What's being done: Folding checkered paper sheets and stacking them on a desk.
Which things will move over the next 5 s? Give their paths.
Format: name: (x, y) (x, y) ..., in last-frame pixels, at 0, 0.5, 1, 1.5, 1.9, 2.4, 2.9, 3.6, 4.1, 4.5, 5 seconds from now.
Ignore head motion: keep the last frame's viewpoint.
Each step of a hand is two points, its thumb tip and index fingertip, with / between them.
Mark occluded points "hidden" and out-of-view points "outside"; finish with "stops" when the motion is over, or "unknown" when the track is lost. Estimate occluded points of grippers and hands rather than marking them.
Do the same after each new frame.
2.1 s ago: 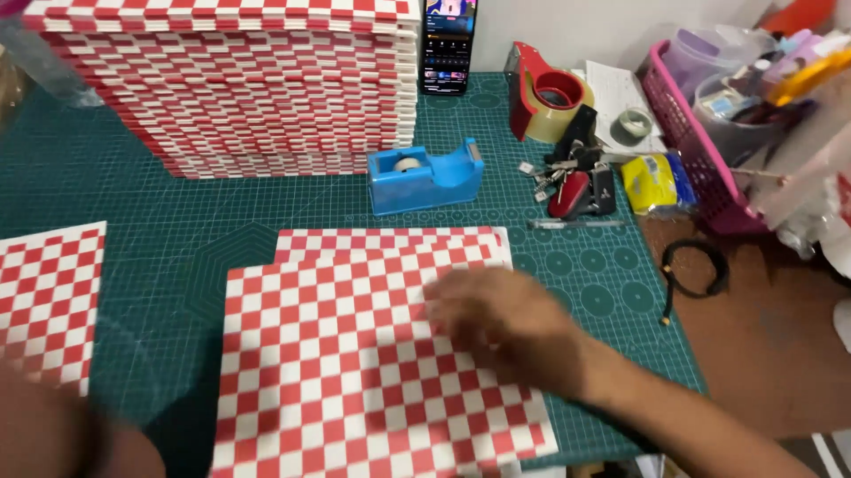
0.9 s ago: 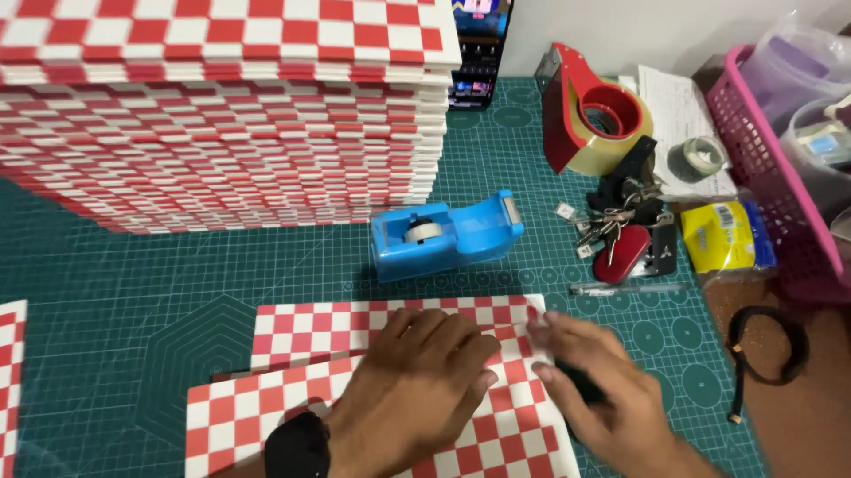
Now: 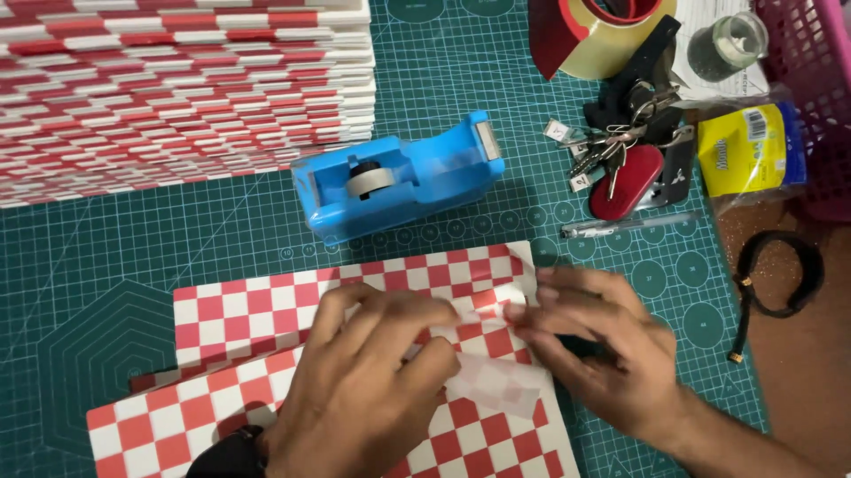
sheaf of red-and-white checkered paper sheets: (339, 425) (346, 435) (347, 446) (355, 459) (353, 458) (352, 462) (354, 463) (361, 463) (353, 452) (351, 461) (350, 461)
left hand: (438, 342)/(434, 359) (451, 371)/(456, 365) (439, 363)/(455, 373) (434, 367)/(463, 378) (442, 363)/(459, 383) (442, 367)/(465, 364) (444, 368)/(456, 383) (435, 372)/(461, 379) (442, 366)/(453, 383) (452, 364)/(453, 380) (426, 360)/(451, 372)
right hand: (519, 340)/(534, 307) (519, 338)/(526, 293) (516, 341)/(526, 293) (518, 333)/(530, 285) (521, 324)/(537, 266) (521, 330)/(531, 275) (524, 327)/(543, 271) (525, 340)/(539, 310) (524, 332)/(531, 286) (549, 347)/(552, 326) (521, 359)/(548, 339)

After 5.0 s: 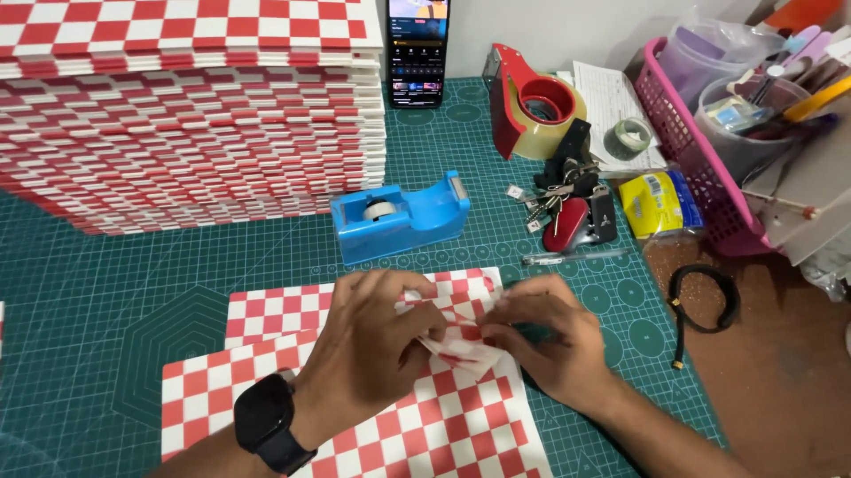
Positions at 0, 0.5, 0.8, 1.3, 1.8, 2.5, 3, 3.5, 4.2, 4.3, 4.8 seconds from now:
right hand: (485, 333)/(499, 307) (489, 321)/(492, 279) (510, 312)/(509, 291) (503, 318)/(509, 294) (501, 329)/(502, 300) (491, 320)/(491, 283) (492, 321)/(491, 285) (507, 321)/(506, 296) (496, 317)/(494, 280) (490, 321)/(490, 283) (492, 317)/(489, 274)

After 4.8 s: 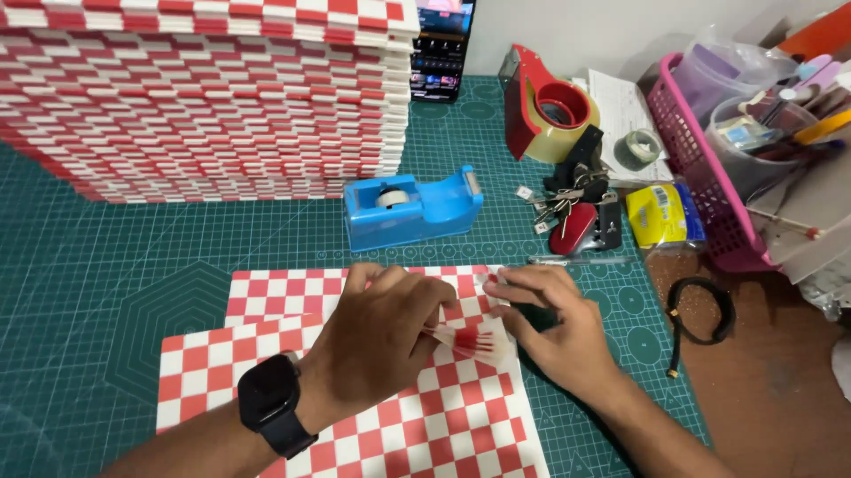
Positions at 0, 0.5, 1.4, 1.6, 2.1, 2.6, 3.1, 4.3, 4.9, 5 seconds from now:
left hand: (426, 322)/(443, 315) (443, 322)/(447, 325) (438, 326)/(447, 333) (443, 326)/(448, 325) (441, 326)/(453, 326) (445, 329)/(460, 322) (443, 324)/(450, 325) (439, 324)/(451, 337) (442, 323)/(454, 325) (440, 322)/(454, 327)
right hand: (499, 314)/(500, 271) (520, 305)/(524, 267) (494, 322)/(508, 274) (509, 314)/(524, 273) (500, 326)/(509, 294) outside outside (498, 324)/(499, 290) (504, 334)/(520, 310) (510, 328)/(520, 308)

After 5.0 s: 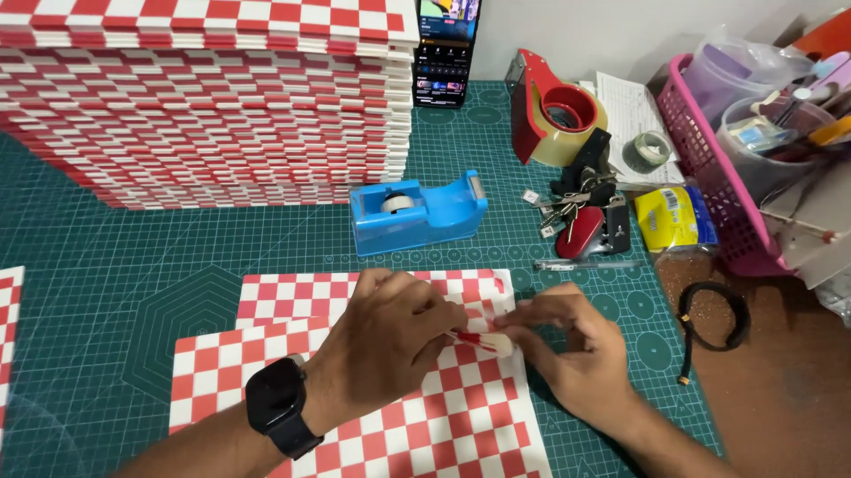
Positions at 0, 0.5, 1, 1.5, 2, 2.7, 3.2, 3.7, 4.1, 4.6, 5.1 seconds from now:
right hand: (513, 332)/(522, 312) (499, 327)/(506, 288) (514, 325)/(519, 300) (500, 328)/(508, 291) (501, 323)/(504, 286) (496, 326)/(506, 280) (518, 319)/(519, 287) (505, 334)/(514, 299) (497, 335)/(517, 285) (497, 344)/(525, 291) (493, 329)/(498, 290)

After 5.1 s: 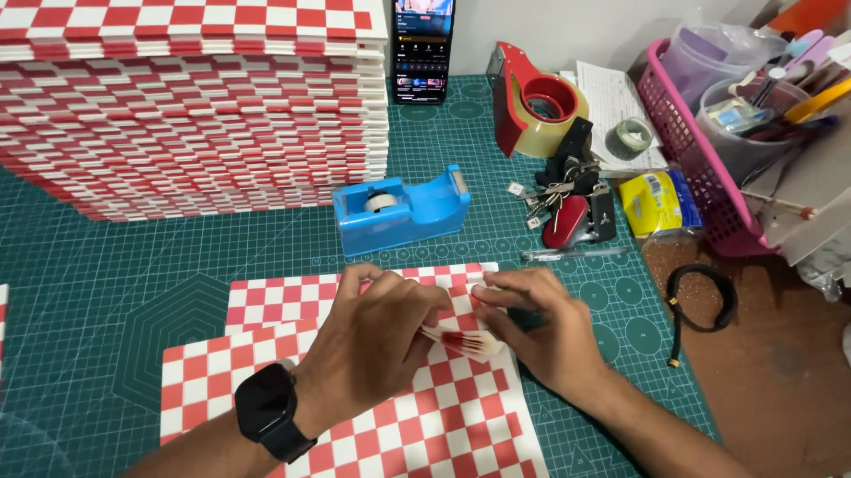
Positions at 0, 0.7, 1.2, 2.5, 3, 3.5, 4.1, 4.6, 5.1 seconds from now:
right hand: (482, 320)/(485, 280) (497, 307)/(497, 273) (493, 322)/(502, 281) (490, 313)/(488, 272) (491, 322)/(498, 284) (485, 315)/(488, 278) (495, 312)/(498, 273) (483, 318)/(490, 289) (487, 317)/(490, 278)

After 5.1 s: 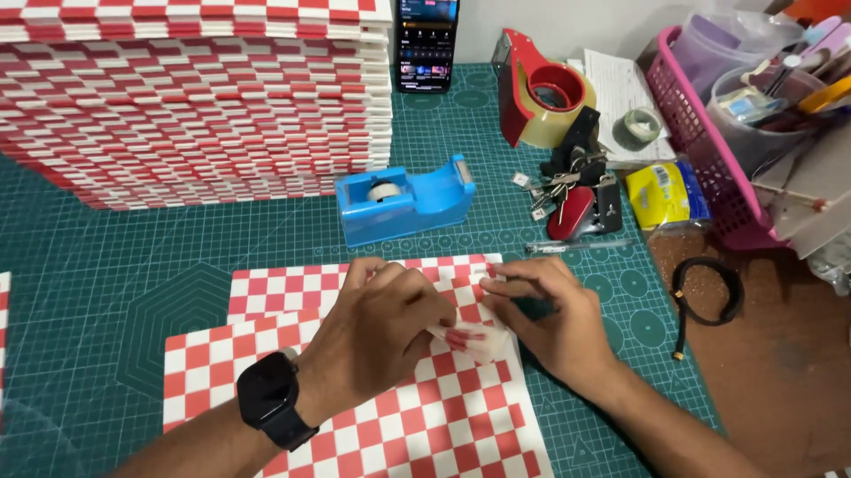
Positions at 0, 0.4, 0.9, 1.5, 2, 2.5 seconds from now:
right hand: (491, 310)/(495, 272) (486, 313)/(493, 285) (492, 307)/(495, 274) (490, 308)/(491, 274) (498, 314)/(498, 290) (488, 313)/(496, 281)

